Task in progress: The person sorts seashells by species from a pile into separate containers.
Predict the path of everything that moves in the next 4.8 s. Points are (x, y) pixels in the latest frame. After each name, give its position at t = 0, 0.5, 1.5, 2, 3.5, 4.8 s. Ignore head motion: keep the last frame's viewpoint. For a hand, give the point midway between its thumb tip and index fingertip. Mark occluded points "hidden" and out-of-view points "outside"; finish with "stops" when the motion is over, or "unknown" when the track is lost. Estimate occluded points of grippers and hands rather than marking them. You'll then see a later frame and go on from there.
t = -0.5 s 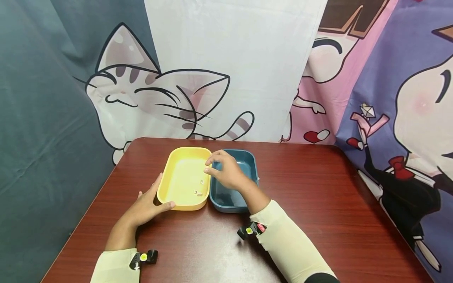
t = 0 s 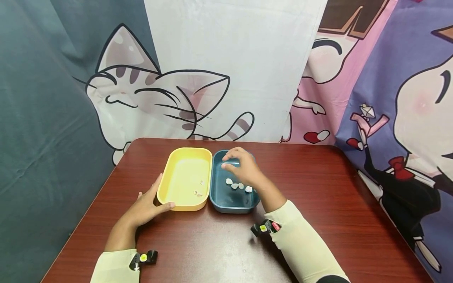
tiny pale seashell: (259, 179) (259, 179) (259, 179) (259, 179) (260, 180) (264, 171)
right hand: (222, 164) (243, 162) (261, 169) (260, 177) (260, 181) (265, 171)

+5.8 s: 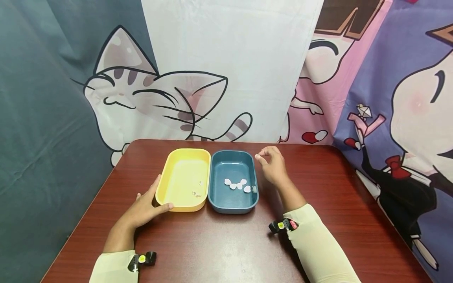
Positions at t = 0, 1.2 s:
tiny pale seashell: (256, 156) (211, 165)
right hand: (257, 157) (211, 166)

